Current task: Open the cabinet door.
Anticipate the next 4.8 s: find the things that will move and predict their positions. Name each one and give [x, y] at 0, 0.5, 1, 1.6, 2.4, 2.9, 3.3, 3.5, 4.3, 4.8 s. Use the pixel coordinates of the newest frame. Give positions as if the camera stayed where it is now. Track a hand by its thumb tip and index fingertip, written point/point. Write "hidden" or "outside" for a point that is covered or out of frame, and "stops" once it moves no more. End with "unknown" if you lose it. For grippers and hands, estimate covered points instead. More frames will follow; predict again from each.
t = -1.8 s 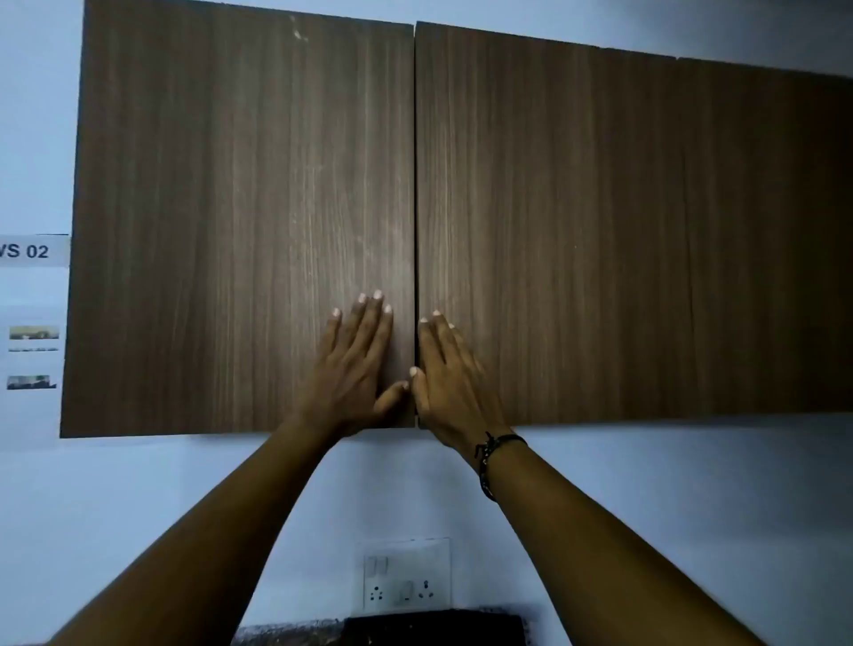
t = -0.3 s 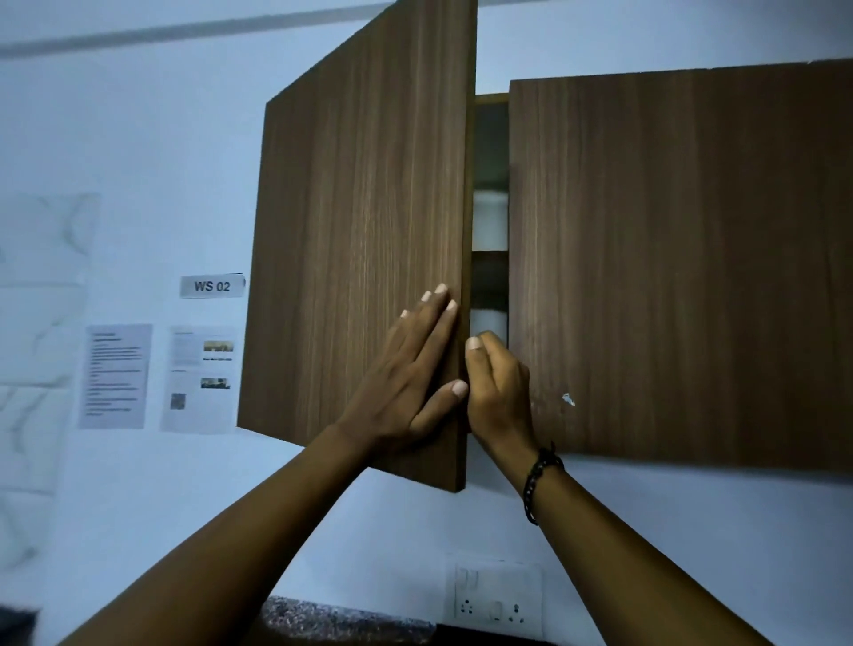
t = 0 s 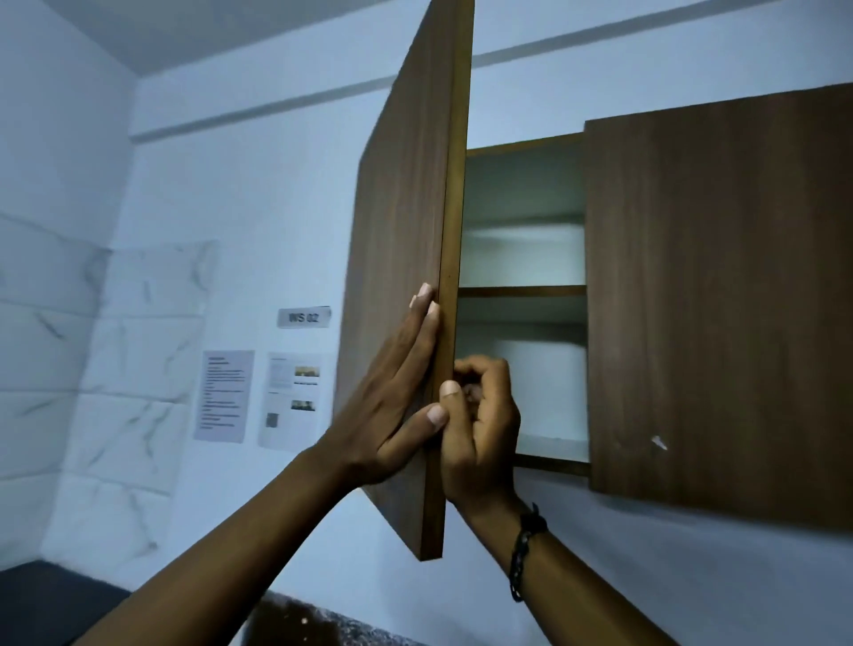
wooden cabinet door: [397, 273] [242, 244] [190, 263] [372, 329] stops
wooden cabinet door: [726, 306] [726, 306] [726, 306] [726, 306] [726, 306] [714, 318] [747, 303] [790, 291] outside outside
left hand: [448, 386]/[429, 304] [153, 340]/[148, 267] [23, 323]/[26, 268] [209, 321]/[201, 283] [591, 398]/[577, 359] [597, 383]/[587, 361] [616, 358]/[629, 344] [677, 351]/[692, 337] outside unknown
right hand: [449, 378]/[445, 368] [165, 354]/[193, 295] [32, 389]/[44, 313] [219, 371]/[225, 317] [606, 423]/[608, 387] [609, 415]/[613, 393] [655, 386]/[666, 348] [728, 377]/[739, 329] outside unknown

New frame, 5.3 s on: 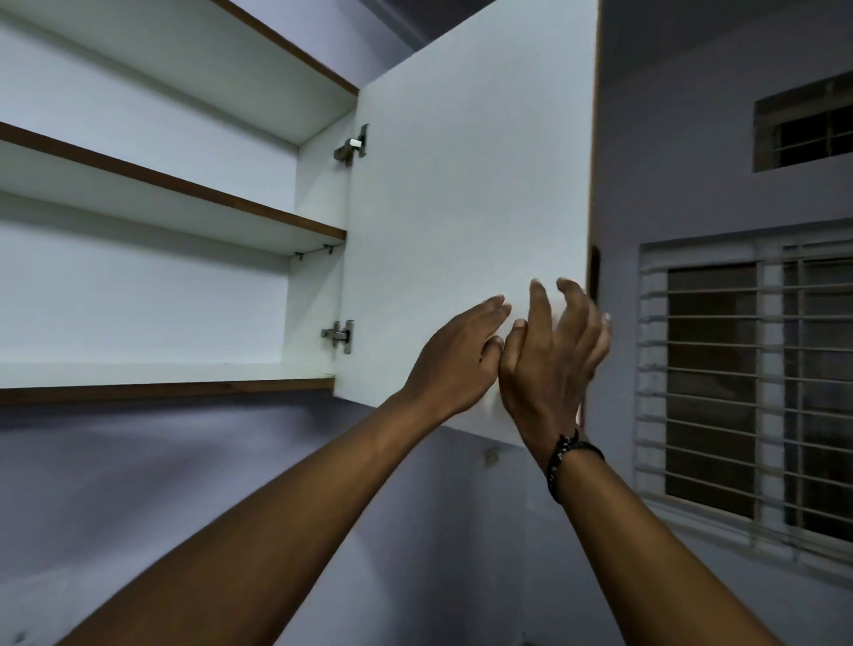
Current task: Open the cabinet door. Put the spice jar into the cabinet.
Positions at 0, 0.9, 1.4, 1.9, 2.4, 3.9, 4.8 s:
left hand: [495, 336]/[506, 301] outside unknown
right hand: [523, 327]/[536, 289] outside unknown

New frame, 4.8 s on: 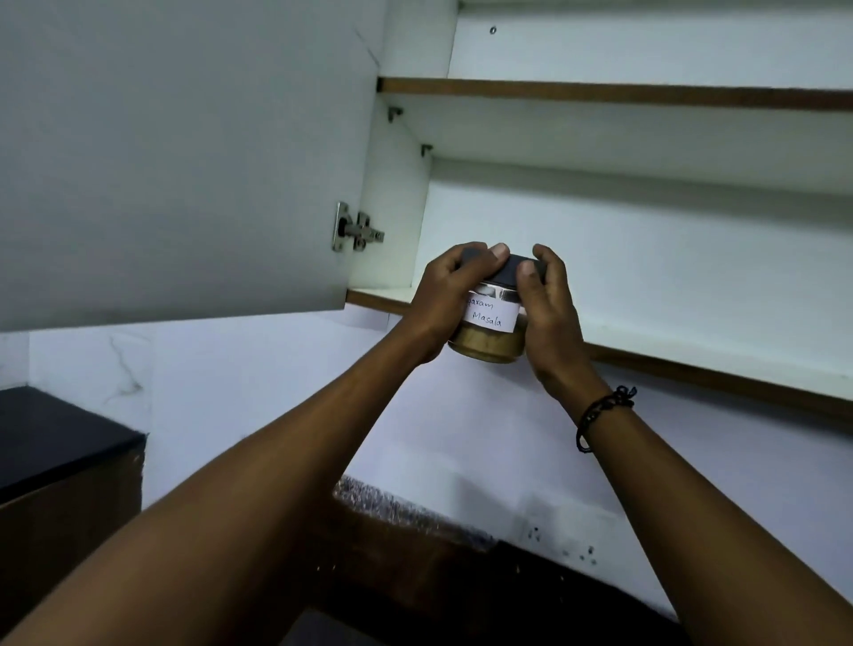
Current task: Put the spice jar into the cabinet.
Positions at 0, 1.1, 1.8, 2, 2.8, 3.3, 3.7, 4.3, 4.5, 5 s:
grey-lidded garam masala jar: [494, 309] [437, 264] stops
grey-lidded black pepper jar: outside outside outside outside outside outside outside outside outside [515, 402]
left hand: [503, 253]/[499, 272] [443, 228]/[432, 238] [443, 256]/[447, 274] [446, 339]/[467, 347] outside outside outside outside outside [495, 347]/[512, 358]
right hand: [521, 265]/[527, 245] [447, 261]/[456, 250] [458, 278]/[461, 278] [465, 344]/[453, 341] outside outside outside outside outside [552, 358]/[547, 347]

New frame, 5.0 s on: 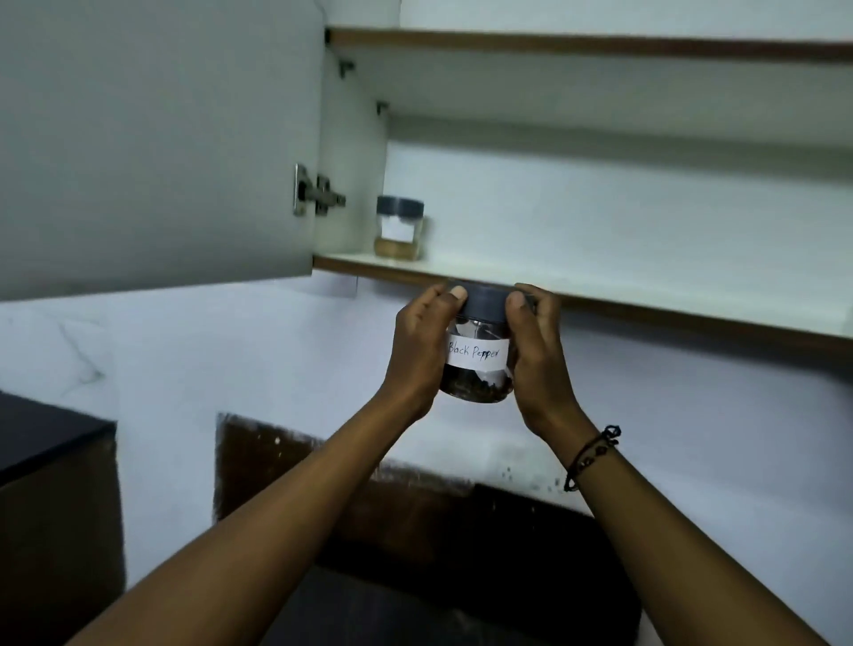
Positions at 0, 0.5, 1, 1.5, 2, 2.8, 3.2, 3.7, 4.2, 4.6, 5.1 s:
grey-lidded black pepper jar: [480, 344] [496, 228] [465, 218] [451, 233] [444, 226] stops
left hand: [459, 295]/[475, 304] [483, 185]/[491, 198] [455, 184]/[457, 196] [438, 215]/[436, 214] [445, 223]/[444, 233] [434, 534]/[442, 545] outside outside [393, 632]/outside [412, 628]/[407, 634] [418, 619]/[420, 622]
right hand: [511, 301]/[508, 293] [525, 177]/[518, 189] [483, 191]/[481, 196] [462, 239]/[457, 223] [459, 236]/[464, 241] [437, 553]/[438, 546] outside outside outside/[443, 619] [438, 642]/[437, 621] [457, 623]/[446, 607]

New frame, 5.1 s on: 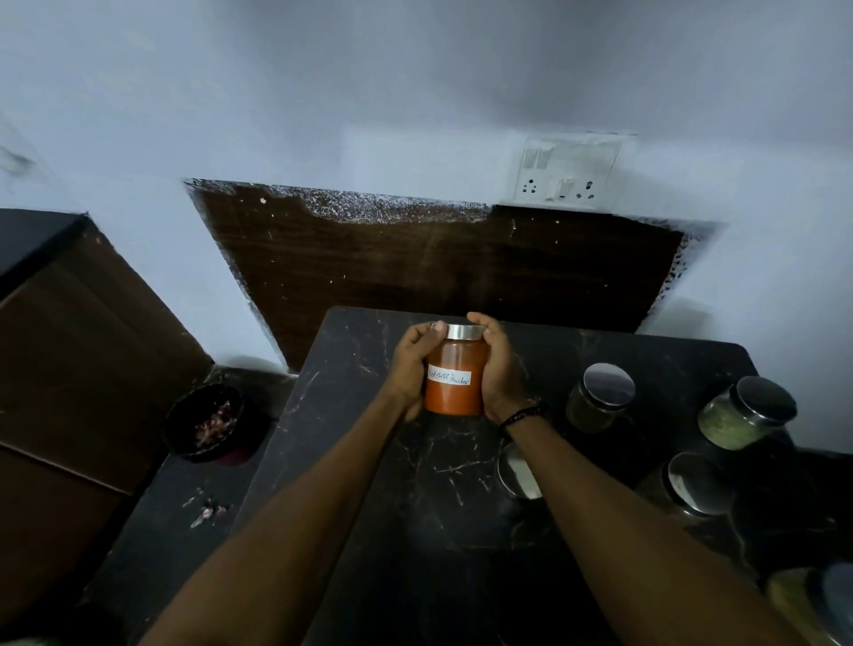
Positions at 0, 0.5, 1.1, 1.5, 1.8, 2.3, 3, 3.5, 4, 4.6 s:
steel-lidded red chilli powder jar: [456, 370] [483, 187] outside outside outside outside outside stops
left hand: [444, 331]/[447, 334] [472, 111]/[471, 130] outside outside outside outside outside [578, 3]/[613, 9] [544, 435]/[560, 430] [531, 449]/[534, 437]
right hand: [484, 329]/[471, 319] [536, 118]/[504, 94] outside outside outside outside outside [577, 39]/[580, 36] [532, 460]/[541, 426] [504, 493]/[535, 436]

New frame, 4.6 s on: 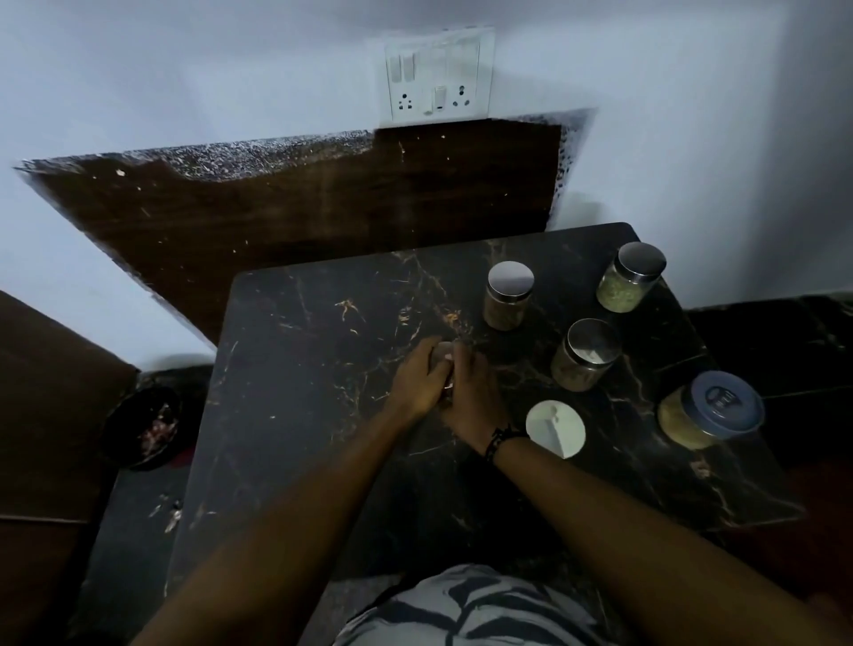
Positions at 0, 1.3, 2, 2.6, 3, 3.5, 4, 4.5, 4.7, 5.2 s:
steel-lidded black pepper jar: [446, 373] [440, 306] outside outside outside outside outside outside outside hidden
left hand: [447, 353]/[449, 343] [421, 270]/[422, 266] outside unknown
right hand: [433, 400]/[450, 341] [455, 269]/[456, 250] outside unknown

